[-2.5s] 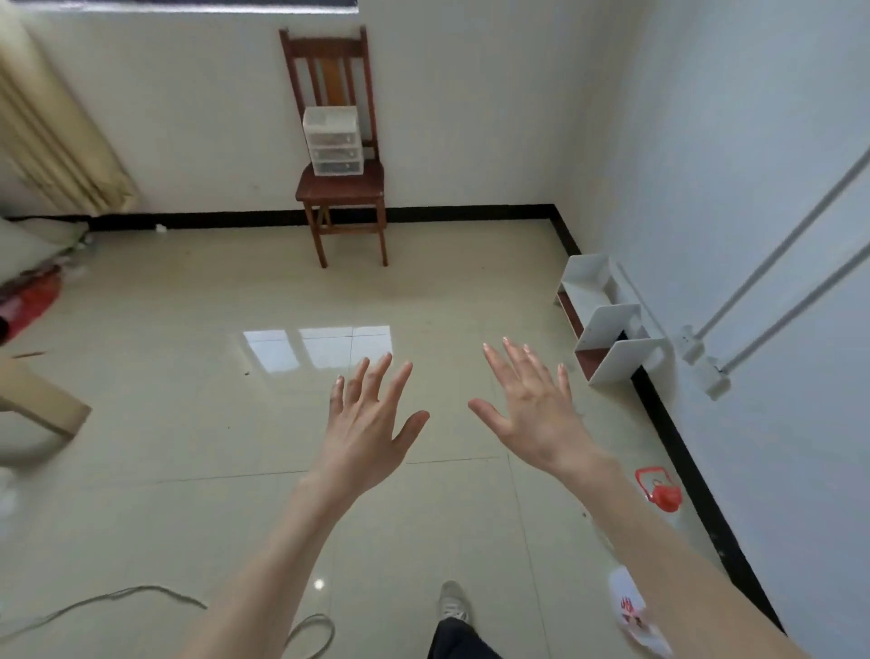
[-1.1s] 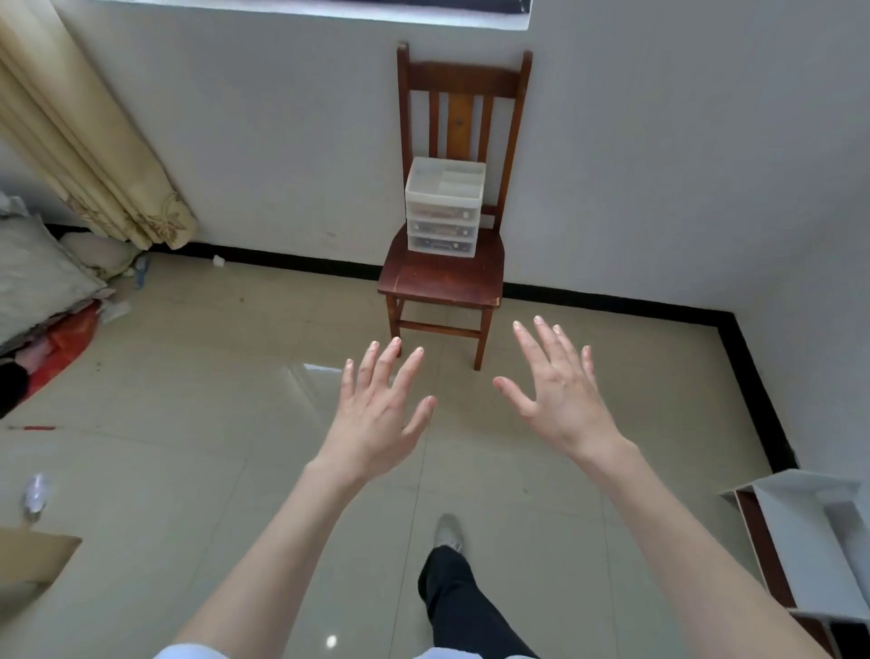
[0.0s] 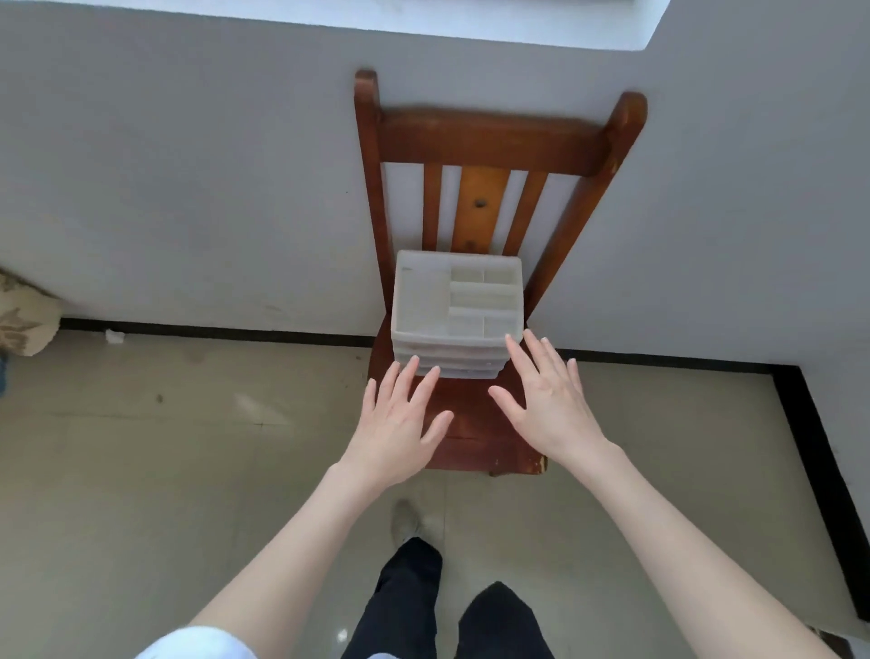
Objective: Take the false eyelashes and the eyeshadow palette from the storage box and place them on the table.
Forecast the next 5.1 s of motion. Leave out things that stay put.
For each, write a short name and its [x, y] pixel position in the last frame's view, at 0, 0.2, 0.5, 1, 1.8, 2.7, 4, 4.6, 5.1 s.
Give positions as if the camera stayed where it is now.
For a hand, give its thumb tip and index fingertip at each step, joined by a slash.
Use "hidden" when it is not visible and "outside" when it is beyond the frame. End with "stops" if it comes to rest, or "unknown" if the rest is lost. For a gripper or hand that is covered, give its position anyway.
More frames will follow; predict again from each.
clear plastic drawer: [455, 351] [455, 351] [455, 351] [454, 346] [452, 381] [456, 387] stops
false eyelash box: hidden hidden hidden hidden [431, 376] [429, 377] [367, 395] [406, 344] [573, 322]
peach four-color eyeshadow palette: hidden hidden hidden hidden [466, 360] [466, 360] [445, 382] [489, 350] [701, 392]
left hand: [445, 408]/[433, 360] [450, 373]/[438, 348] [431, 344]/[431, 359] [425, 332]/[445, 343] [424, 406]/[444, 410] [399, 400]/[401, 401] [348, 408]/[356, 400] [386, 355]/[392, 348] [541, 316]/[549, 312]
right hand: [492, 382]/[509, 328] [483, 346]/[495, 306] [477, 335]/[483, 301] [485, 334]/[484, 307] [488, 336]/[485, 307] [449, 378]/[462, 376] [454, 382]/[460, 361] [503, 352]/[504, 348] [701, 410]/[702, 397]

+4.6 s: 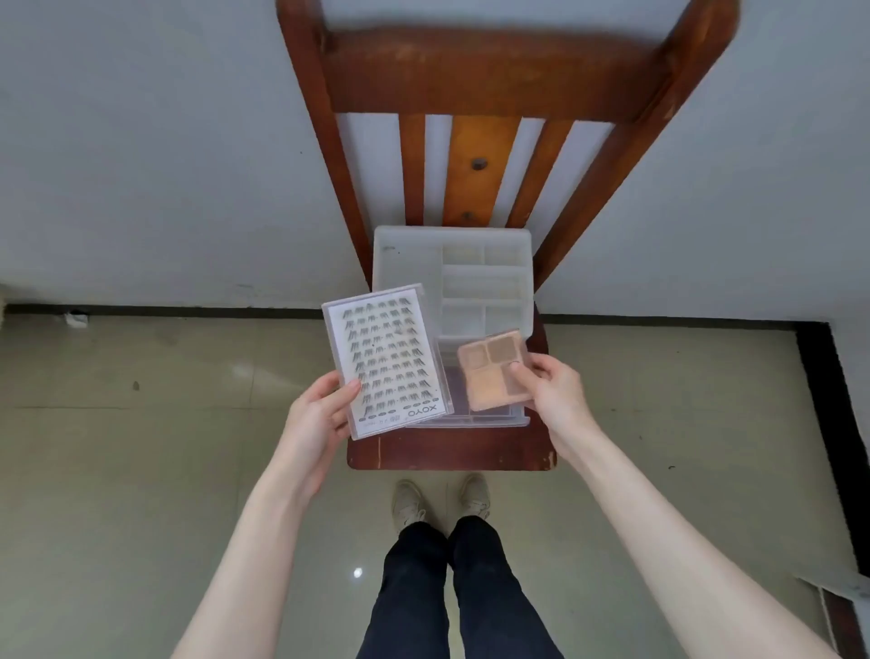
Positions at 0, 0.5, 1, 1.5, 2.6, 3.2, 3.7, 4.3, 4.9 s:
false eyelash box: [387, 360] [621, 358] outside hidden hidden hidden hidden hidden hidden
peach four-color eyeshadow palette: [495, 371] [804, 477] hidden hidden hidden hidden hidden hidden hidden
left hand: [361, 383]/[369, 368] [571, 353]/[581, 342] outside unknown
right hand: [512, 364]/[512, 356] [798, 485]/[798, 464] outside unknown

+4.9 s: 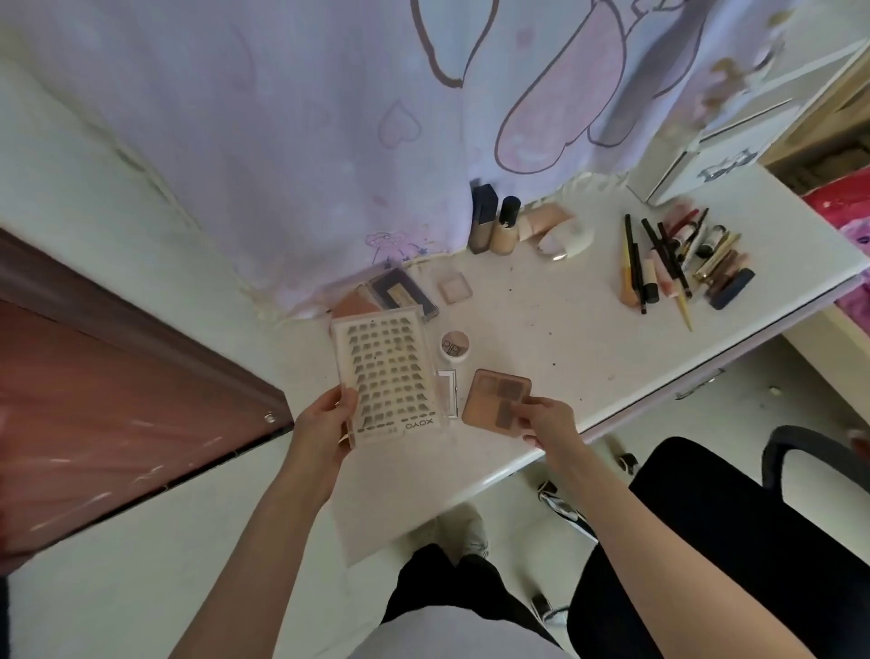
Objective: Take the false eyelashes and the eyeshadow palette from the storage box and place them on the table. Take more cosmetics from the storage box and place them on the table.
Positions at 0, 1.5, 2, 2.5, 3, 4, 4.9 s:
false eyelash box: [387, 374] [813, 247] [791, 226] [799, 226] [799, 226] hidden hidden
left hand: [355, 389]/[369, 382] [650, 357]/[631, 313] [653, 358]/[633, 313] [659, 341]/[629, 307] [499, 326]/[464, 276] unknown
right hand: [516, 413]/[511, 408] [846, 258]/[841, 254] [795, 251]/[819, 247] [774, 259]/[802, 231] [564, 290]/[569, 222] outside unknown

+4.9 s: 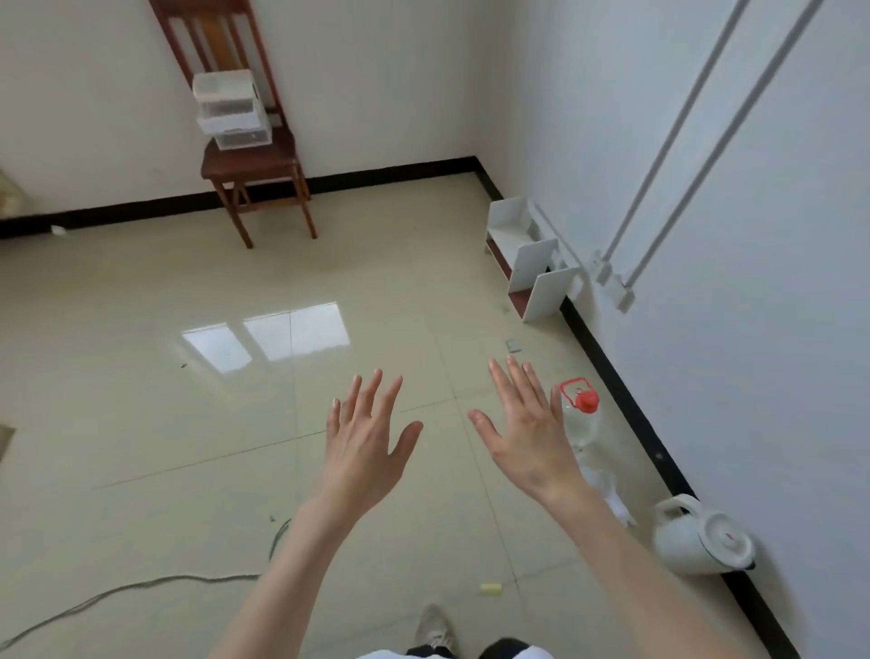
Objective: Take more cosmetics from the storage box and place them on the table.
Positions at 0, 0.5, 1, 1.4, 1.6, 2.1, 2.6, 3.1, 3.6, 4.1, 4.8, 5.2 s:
left hand: [414, 416]/[394, 368] [356, 237]/[332, 211] [296, 162]/[274, 146] [213, 92]/[196, 75] [198, 84]/[182, 69] [181, 56]/[168, 45] [190, 79]/[185, 86] [206, 109]/[208, 118] [199, 94]/[209, 106] [213, 114]/[225, 127] [221, 127]/[234, 134] [217, 135]/[231, 141]
right hand: [472, 405]/[491, 351] [388, 224]/[395, 188] [317, 147]/[320, 122] [240, 86]/[244, 61] [224, 75]/[229, 53] [205, 48]/[208, 32] [212, 79]/[210, 70] [242, 117]/[248, 112] [251, 99]/[252, 109] [257, 98]/[253, 111] [251, 92]/[253, 110] [250, 93]/[253, 109]

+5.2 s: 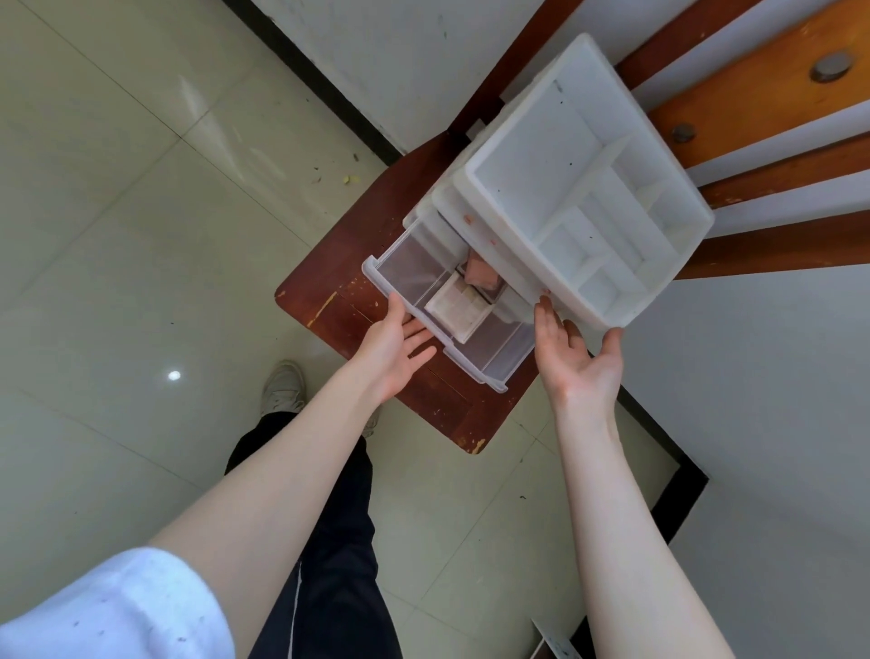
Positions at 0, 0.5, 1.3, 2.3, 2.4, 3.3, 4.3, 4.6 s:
clear plastic drawer: [451, 306] [449, 311] [449, 311] [449, 311] [449, 311] [493, 287] outside hidden
small pink blush compact: [481, 272] [481, 272] [468, 276] [349, 261] [345, 263] [398, 212] outside outside
dark eyeshadow palette in clear case: [489, 291] [489, 291] [476, 293] [364, 254] [361, 256] [413, 206] outside outside
white nine-color eyeshadow palette: [458, 308] [458, 308] [459, 311] [477, 395] [484, 402] [608, 342] hidden hidden
left hand: [398, 294]/[422, 306] [401, 310]/[406, 312] [460, 283]/[444, 276] [357, 278]/[360, 280] [358, 279]/[360, 281] [401, 214]/[426, 209] outside unknown
right hand: [606, 320]/[558, 316] [553, 342]/[523, 331] [486, 322]/[486, 298] [494, 391]/[480, 375] [492, 402]/[472, 392] [552, 356]/[537, 321] outside outside

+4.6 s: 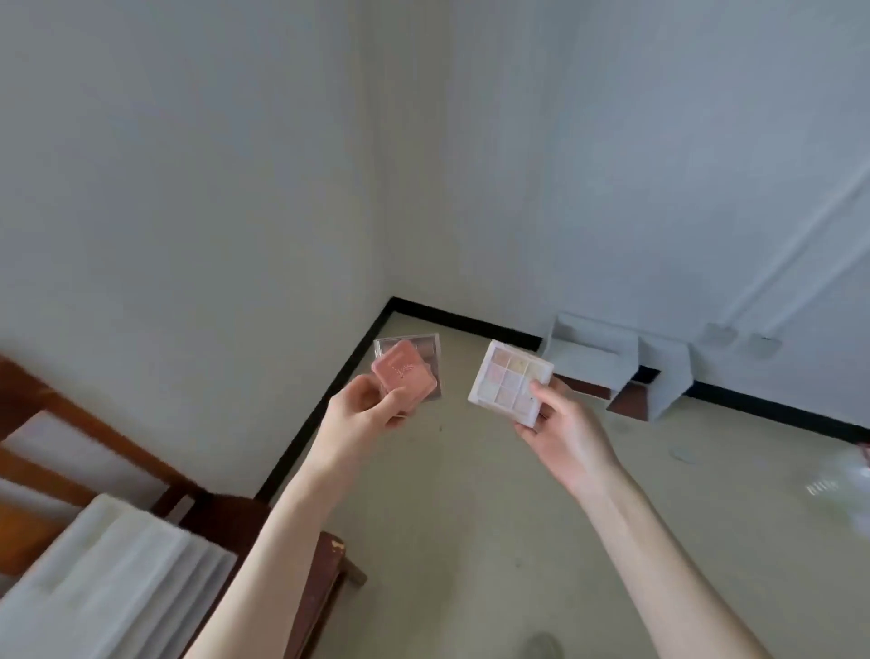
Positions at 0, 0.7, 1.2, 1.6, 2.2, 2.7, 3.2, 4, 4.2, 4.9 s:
small pink blush compact: [404, 375] outside outside outside hidden hidden hidden hidden hidden hidden
dark eyeshadow palette in clear case: [413, 365] outside outside outside hidden hidden hidden hidden hidden hidden
white nine-color eyeshadow palette: [511, 383] outside outside outside hidden hidden hidden hidden hidden hidden
left hand: [407, 391]/[405, 391] outside outside outside unknown
right hand: [524, 384]/[520, 367] outside outside unknown

